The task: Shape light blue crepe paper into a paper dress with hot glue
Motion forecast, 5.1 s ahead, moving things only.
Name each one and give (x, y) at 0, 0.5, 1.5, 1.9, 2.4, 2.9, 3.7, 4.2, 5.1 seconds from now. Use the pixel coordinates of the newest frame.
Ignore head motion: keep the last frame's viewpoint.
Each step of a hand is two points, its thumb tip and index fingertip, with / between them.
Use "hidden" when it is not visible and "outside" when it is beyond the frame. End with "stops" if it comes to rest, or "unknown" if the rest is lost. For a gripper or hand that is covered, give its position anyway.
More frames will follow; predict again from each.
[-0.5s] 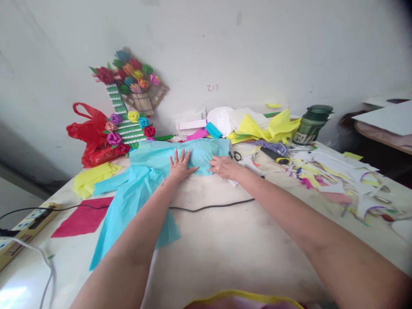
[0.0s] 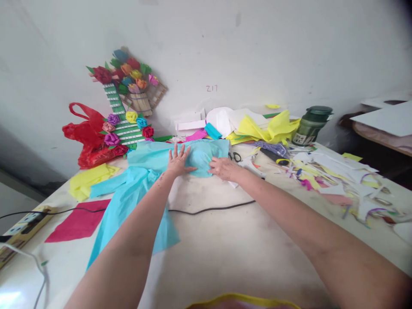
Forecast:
right hand: (215, 171)/(213, 174) (215, 172)/(213, 175) (218, 174)/(215, 176) (219, 175)/(215, 175) (214, 179)/(207, 177) (209, 180)/(201, 176) (201, 180)/(191, 171) (197, 176)/(188, 166) (206, 178)/(196, 169)

